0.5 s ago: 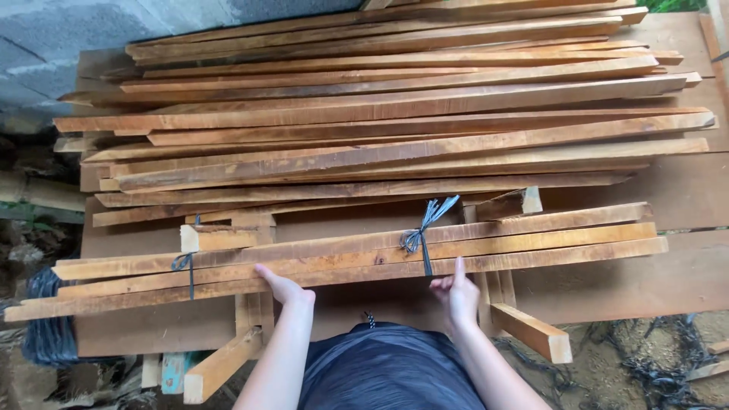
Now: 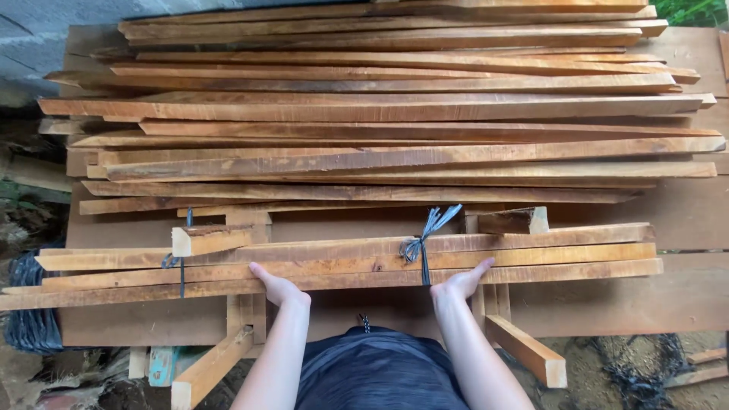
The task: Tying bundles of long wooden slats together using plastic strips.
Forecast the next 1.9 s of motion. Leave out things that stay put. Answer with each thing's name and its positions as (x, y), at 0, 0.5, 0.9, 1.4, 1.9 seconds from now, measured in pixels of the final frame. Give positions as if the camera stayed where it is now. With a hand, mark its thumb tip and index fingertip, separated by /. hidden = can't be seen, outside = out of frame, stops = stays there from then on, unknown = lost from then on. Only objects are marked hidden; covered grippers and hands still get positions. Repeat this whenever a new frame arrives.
left hand: (250, 248)/(272, 272) (241, 266)/(262, 273) (233, 260)/(263, 278) (232, 254)/(262, 276) (235, 273)/(259, 274)
right hand: (493, 256)/(477, 263) (439, 273)/(433, 286) (402, 247)/(413, 231) (389, 234)/(404, 242) (402, 246)/(415, 225)

